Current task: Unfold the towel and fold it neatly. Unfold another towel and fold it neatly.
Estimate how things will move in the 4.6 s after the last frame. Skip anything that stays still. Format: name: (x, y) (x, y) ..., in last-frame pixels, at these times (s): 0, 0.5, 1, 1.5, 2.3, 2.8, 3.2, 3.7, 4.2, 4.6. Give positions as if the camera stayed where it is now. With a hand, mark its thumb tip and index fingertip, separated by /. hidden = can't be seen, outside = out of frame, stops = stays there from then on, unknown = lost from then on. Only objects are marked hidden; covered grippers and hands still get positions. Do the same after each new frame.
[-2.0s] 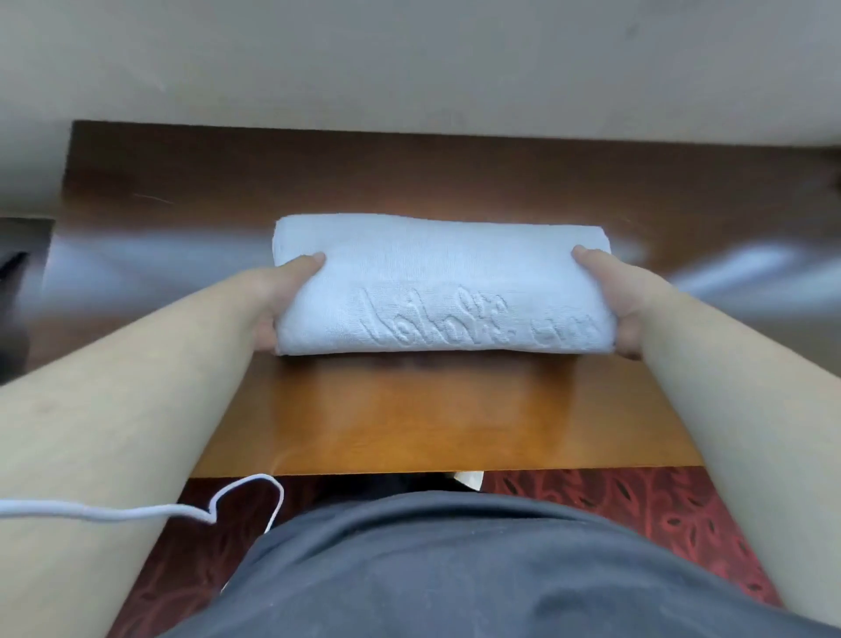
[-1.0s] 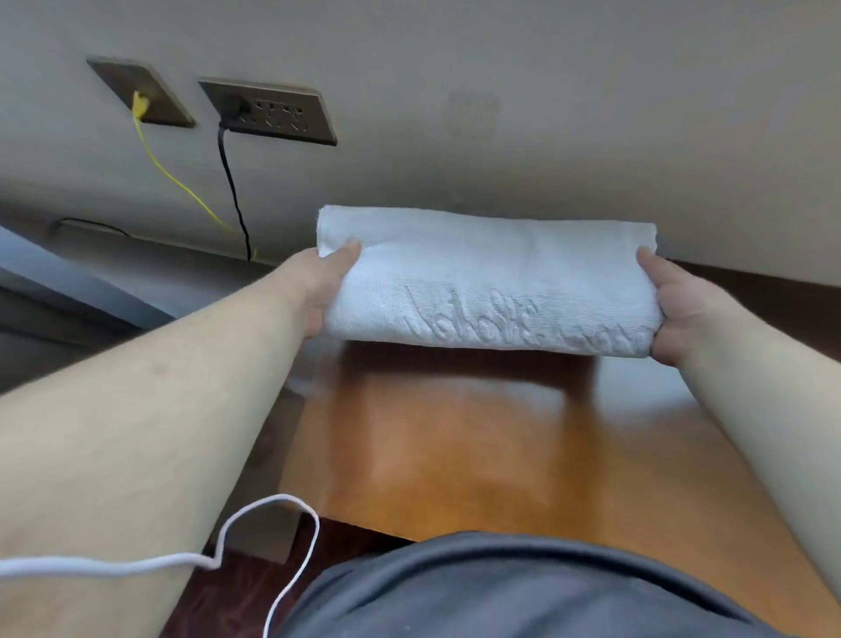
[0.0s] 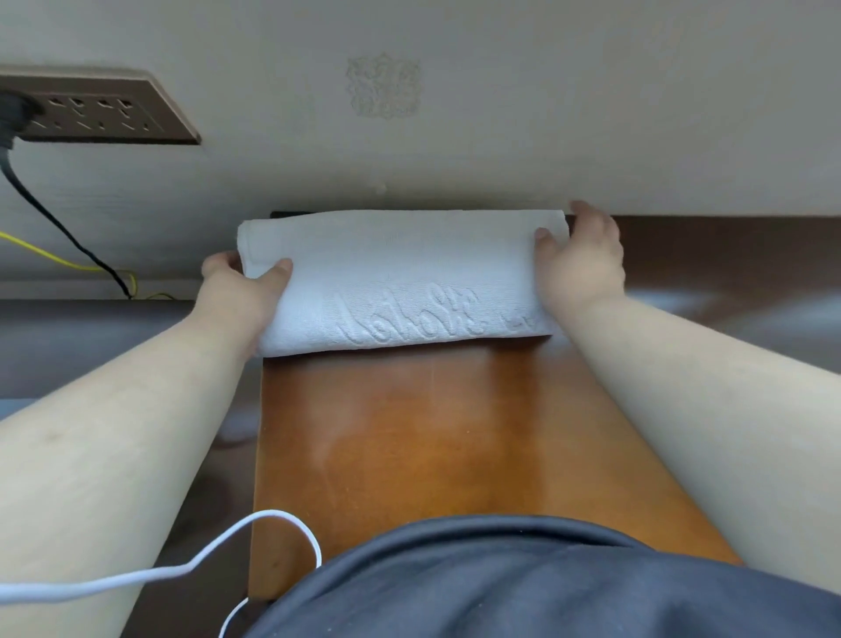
white towel with embossed lettering: (405, 279) (408, 276) (334, 250) stops
left hand: (283, 254)/(231, 255) (346, 284)/(350, 231) (792, 354)/(791, 338) outside outside outside outside outside outside outside
right hand: (544, 229)/(574, 207) (492, 270)/(514, 221) outside outside outside outside outside outside outside outside

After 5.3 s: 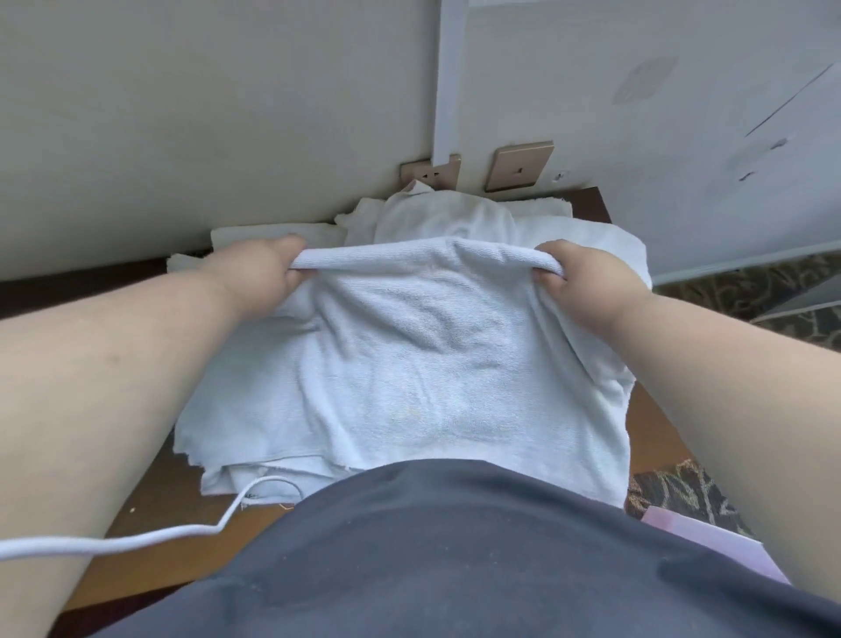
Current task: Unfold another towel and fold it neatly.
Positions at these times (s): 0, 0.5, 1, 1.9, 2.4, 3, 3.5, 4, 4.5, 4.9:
white towel with frayed edges: (427, 362) (273, 398) outside outside outside outside outside outside outside outside
left hand: (307, 266)/(298, 260) (210, 281)/(233, 273) outside outside outside outside outside (5, 336)/(13, 338) (16, 445)/(57, 445) (10, 430)/(41, 425)
right hand: (542, 270)/(531, 263) (307, 282)/(274, 272) outside outside outside outside outside outside (57, 517)/(62, 506) outside

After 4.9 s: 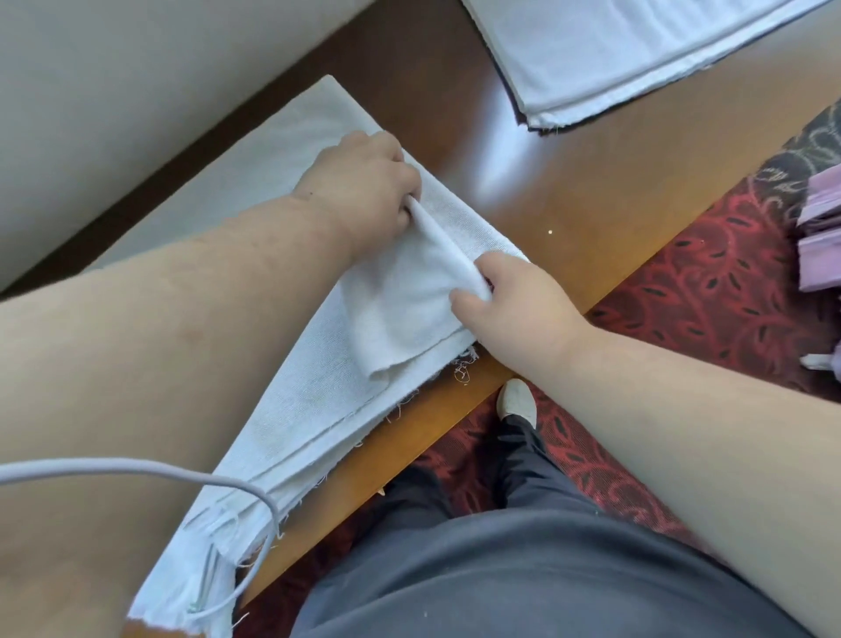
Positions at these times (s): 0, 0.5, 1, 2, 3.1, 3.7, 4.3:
white towel with frayed edges: (328, 329) (281, 246) (263, 310) (244, 345) (204, 463) (169, 446) (111, 436)
left hand: (399, 201)/(411, 198) (471, 246)/(442, 227) (473, 329)/(446, 283) (384, 374)/(404, 339) (105, 532)/(95, 535) (81, 557)/(80, 564) (83, 591)/(97, 586)
right hand: (465, 291)/(489, 300) (527, 257)/(525, 261) (543, 256)/(532, 236) (499, 262)/(463, 199) outside outside (134, 618)/(122, 571)

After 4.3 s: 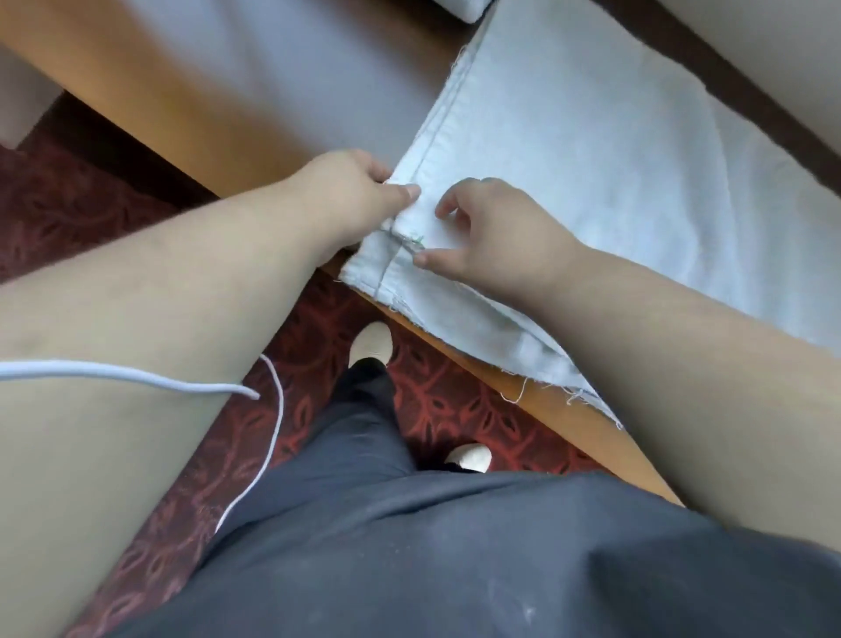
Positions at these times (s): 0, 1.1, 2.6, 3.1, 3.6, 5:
white towel with frayed edges: (618, 184) (615, 217) (654, 206) (608, 227) hidden (550, 232)
left hand: (421, 185)/(396, 184) (384, 215)/(382, 220) (447, 118)/(457, 133) (469, 133)/(461, 84) unknown
right hand: (418, 249)/(440, 214) (427, 240)/(430, 243) (416, 224)/(450, 227) outside/(753, 29) unknown

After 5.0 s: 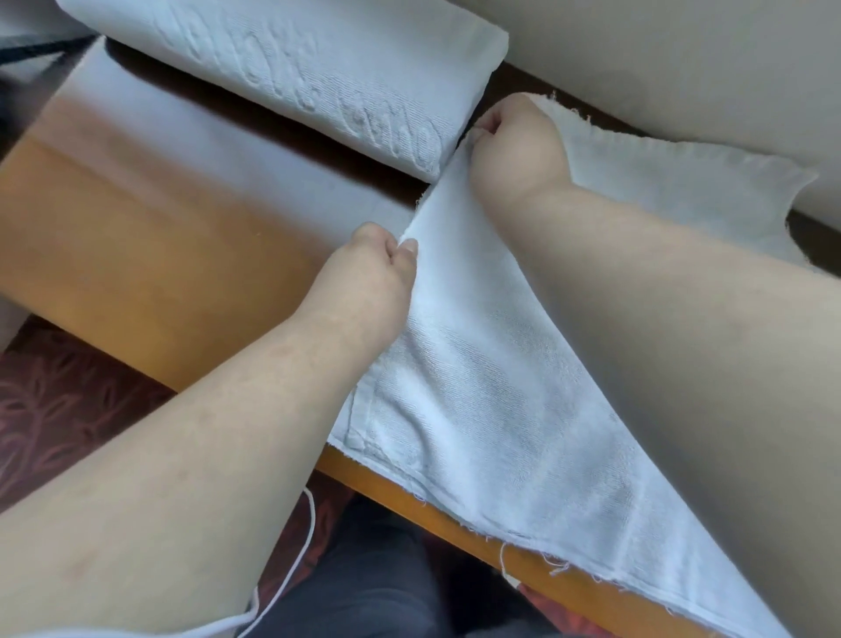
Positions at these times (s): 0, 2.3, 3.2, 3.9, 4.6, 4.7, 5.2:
white towel with frayed edges: (552, 381) (639, 378) (619, 492) (593, 358) (730, 406) (703, 395) (686, 427)
left hand: (407, 233)/(394, 257) (388, 381)/(388, 361) (556, 261)/(578, 271) (309, 396)/(334, 359) (409, 398)/(417, 365) (497, 480)/(500, 430) (429, 460)/(460, 420)
right hand: (493, 133)/(481, 124) (741, 197)/(731, 193) (572, 296)/(580, 306) (320, 414)/(348, 407) (519, 464)/(516, 431) (582, 518)/(583, 471) (654, 567)/(660, 512)

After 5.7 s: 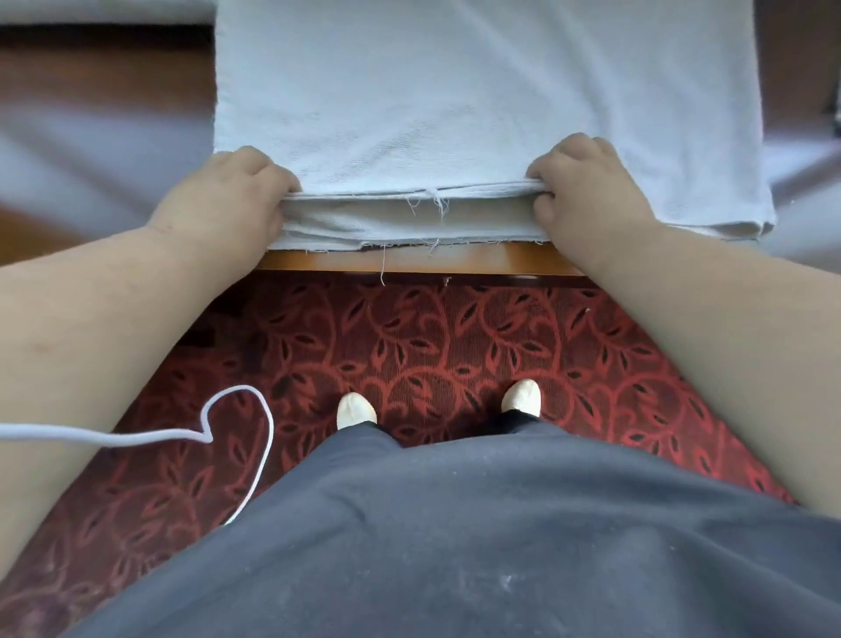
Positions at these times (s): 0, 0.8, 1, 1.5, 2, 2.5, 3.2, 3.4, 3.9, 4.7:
white towel with frayed edges: (486, 105) (460, 105) (467, 115) (467, 107) (472, 151) (466, 137) (515, 96) (530, 96) (603, 175) (546, 125)
left hand: (269, 206)/(288, 185) (227, 213)/(247, 201) (247, 234)/(251, 216) (307, 202)/(279, 208) (405, 25)/outside (409, 33)/outside (581, 218)/(612, 162) (587, 235)/(644, 198) (765, 115)/(785, 55) (498, 111)/(478, 53)
right hand: (555, 195)/(533, 177) (557, 241)/(545, 220) (567, 242)/(538, 218) (542, 186)/(541, 183) (580, 27)/outside (619, 64)/(665, 31) (698, 189)/(755, 173) (674, 201)/(723, 179) (696, 206)/(759, 186) (603, 132)/(633, 98)

